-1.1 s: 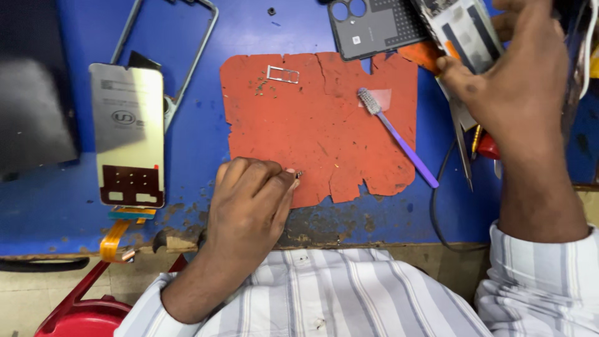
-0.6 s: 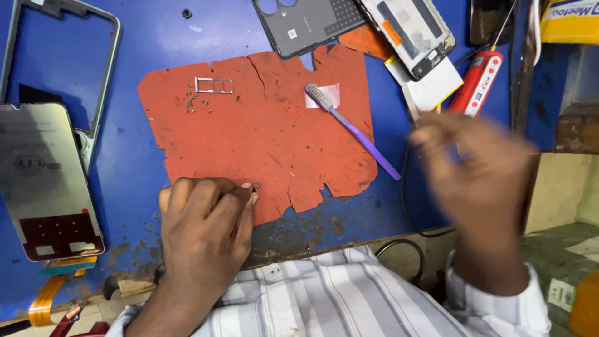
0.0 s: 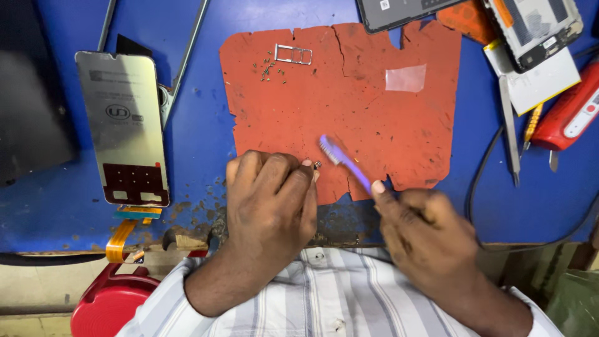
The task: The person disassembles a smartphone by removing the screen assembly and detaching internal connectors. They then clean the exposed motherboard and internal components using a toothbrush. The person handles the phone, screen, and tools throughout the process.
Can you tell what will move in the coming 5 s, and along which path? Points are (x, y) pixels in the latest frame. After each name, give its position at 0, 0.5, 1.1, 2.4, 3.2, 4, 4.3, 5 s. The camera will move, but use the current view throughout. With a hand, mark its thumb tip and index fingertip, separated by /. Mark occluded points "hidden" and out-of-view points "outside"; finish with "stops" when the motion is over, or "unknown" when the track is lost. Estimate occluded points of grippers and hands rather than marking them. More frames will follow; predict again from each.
purple toothbrush: (362, 178) (353, 196) (349, 190) (355, 192) (360, 196) (353, 192) (350, 189) (360, 197)
right hand: (385, 207)/(383, 185) (376, 235)/(364, 210) (380, 235)/(364, 207) (383, 236)/(367, 205) (383, 232)/(369, 206) (380, 230)/(365, 200) stops

